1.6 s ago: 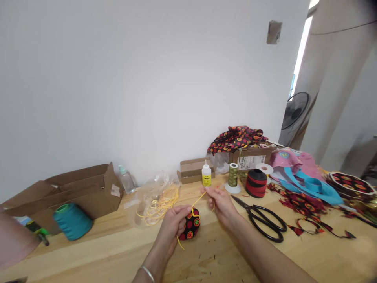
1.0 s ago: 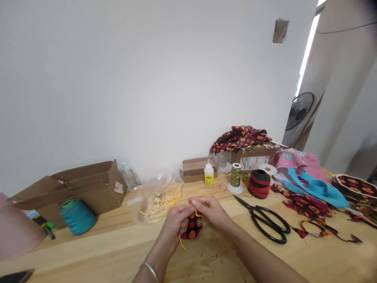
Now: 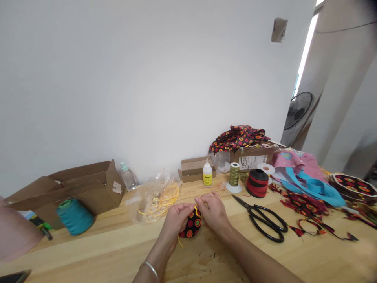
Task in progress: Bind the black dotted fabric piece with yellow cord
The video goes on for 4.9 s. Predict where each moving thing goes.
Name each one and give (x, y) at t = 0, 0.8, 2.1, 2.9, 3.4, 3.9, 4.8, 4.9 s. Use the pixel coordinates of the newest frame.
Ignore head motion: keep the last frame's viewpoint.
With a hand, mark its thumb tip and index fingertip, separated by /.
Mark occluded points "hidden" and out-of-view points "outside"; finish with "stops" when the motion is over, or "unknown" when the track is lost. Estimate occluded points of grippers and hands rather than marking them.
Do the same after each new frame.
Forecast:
yellow cord: (195, 208) (195, 207) (196, 207) (197, 206) (199, 207) (198, 205) (201, 199) (201, 200)
right hand: (198, 198)/(198, 211) (198, 196)/(197, 209) (198, 196)/(200, 211) (203, 188)/(194, 205) (199, 196)/(199, 199) (201, 189)/(198, 192) (229, 172)/(216, 169) (230, 171)/(216, 169)

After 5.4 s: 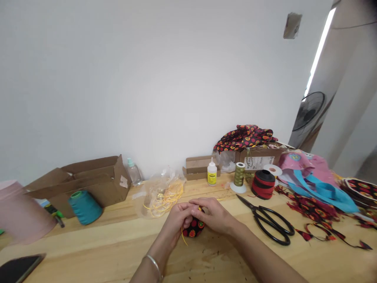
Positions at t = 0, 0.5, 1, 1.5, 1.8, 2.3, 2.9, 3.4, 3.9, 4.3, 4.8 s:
yellow cord: (200, 208) (200, 206) (199, 205) (199, 206) (199, 204) (196, 204) (198, 206) (196, 206) (196, 205) (196, 205) (195, 203)
left hand: (198, 207)/(197, 214) (198, 205)/(200, 211) (187, 195)/(195, 208) (195, 206)/(190, 214) (194, 203)/(188, 213) (195, 204)/(193, 214) (195, 204)/(195, 213) (195, 204)/(196, 209) (194, 204)/(196, 207) (195, 204)/(196, 207) (195, 203)/(194, 200)
right hand: (194, 210)/(187, 205) (200, 201)/(201, 205) (199, 198)/(202, 205) (208, 195)/(207, 204) (203, 202)/(196, 199) (196, 205)/(193, 201) (198, 207)/(194, 203) stops

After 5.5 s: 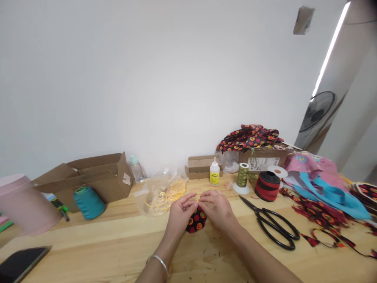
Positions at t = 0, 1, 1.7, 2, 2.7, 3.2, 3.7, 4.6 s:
left hand: (199, 203)/(196, 194) (197, 202)/(194, 195) (196, 200)/(194, 195) (196, 201)/(194, 196) (197, 202)/(197, 200) (200, 204)/(201, 205) (202, 205)/(202, 206) (203, 207)/(203, 209)
right hand: (201, 202)/(197, 202) (236, 175)/(230, 180) (201, 199)/(200, 210) (199, 203)/(197, 201) (200, 203)/(198, 202) (202, 200)/(199, 202) (201, 200)/(198, 202) (204, 195)/(201, 196)

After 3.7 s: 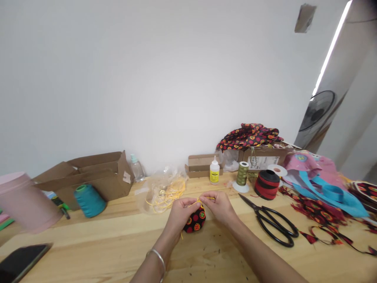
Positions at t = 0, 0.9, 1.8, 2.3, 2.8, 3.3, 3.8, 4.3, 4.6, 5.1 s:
left hand: (201, 203)/(202, 204) (203, 205)/(203, 207) (197, 199)/(193, 211) (201, 200)/(203, 201) (200, 200)/(200, 201) (205, 204)/(206, 206) (201, 203)/(202, 207) (201, 201)/(203, 209) (200, 200)/(204, 208) (202, 201)/(204, 206)
right hand: (201, 198)/(198, 200) (204, 193)/(201, 194) (200, 198)/(198, 200) (205, 189)/(204, 190) (204, 190)/(203, 191) unknown

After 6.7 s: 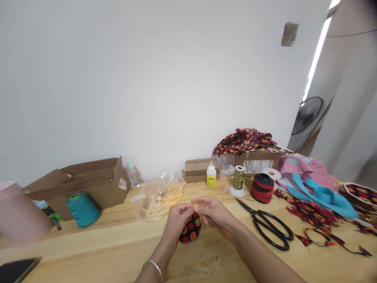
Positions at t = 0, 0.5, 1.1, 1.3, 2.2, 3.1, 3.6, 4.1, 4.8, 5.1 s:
left hand: (197, 206)/(199, 210) (198, 207)/(200, 211) (202, 209)/(203, 212) (199, 206)/(200, 212) (196, 208)/(196, 217) (196, 207)/(196, 214) (194, 206)/(197, 211) (196, 207)/(198, 205) (193, 206)/(193, 201) (193, 206)/(190, 200)
right hand: (195, 206)/(192, 202) (205, 199)/(198, 196) (204, 197)/(200, 195) (206, 195)/(201, 193) (196, 214)/(190, 201) (196, 210)/(192, 205) (196, 209)/(193, 203) (195, 209)/(193, 205) stops

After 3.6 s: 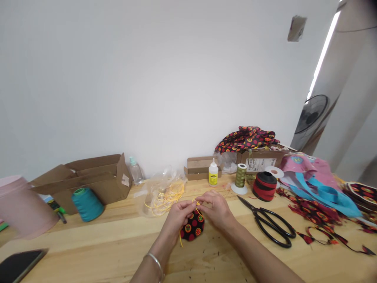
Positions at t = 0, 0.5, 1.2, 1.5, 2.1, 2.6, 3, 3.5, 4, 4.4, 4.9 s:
yellow cord: (197, 205) (196, 203) (197, 202) (197, 202) (200, 205) (199, 205) (196, 204) (197, 201) (198, 201) (199, 199) (202, 198)
left hand: (196, 203)/(199, 207) (198, 204)/(200, 202) (195, 203)/(195, 198) (195, 203)/(192, 197) (200, 205)/(197, 198) (196, 203)/(194, 198) (194, 200)/(191, 196) (196, 203)/(194, 198) (198, 204)/(198, 205) stops
right hand: (198, 206)/(195, 200) (197, 205)/(195, 201) (198, 204)/(195, 201) (198, 204)/(194, 203) (202, 202)/(205, 208) (214, 203)/(218, 210) (197, 205)/(198, 201) (201, 196)/(196, 201) (201, 195)/(199, 200) (205, 191)/(202, 197) (210, 186)/(206, 190)

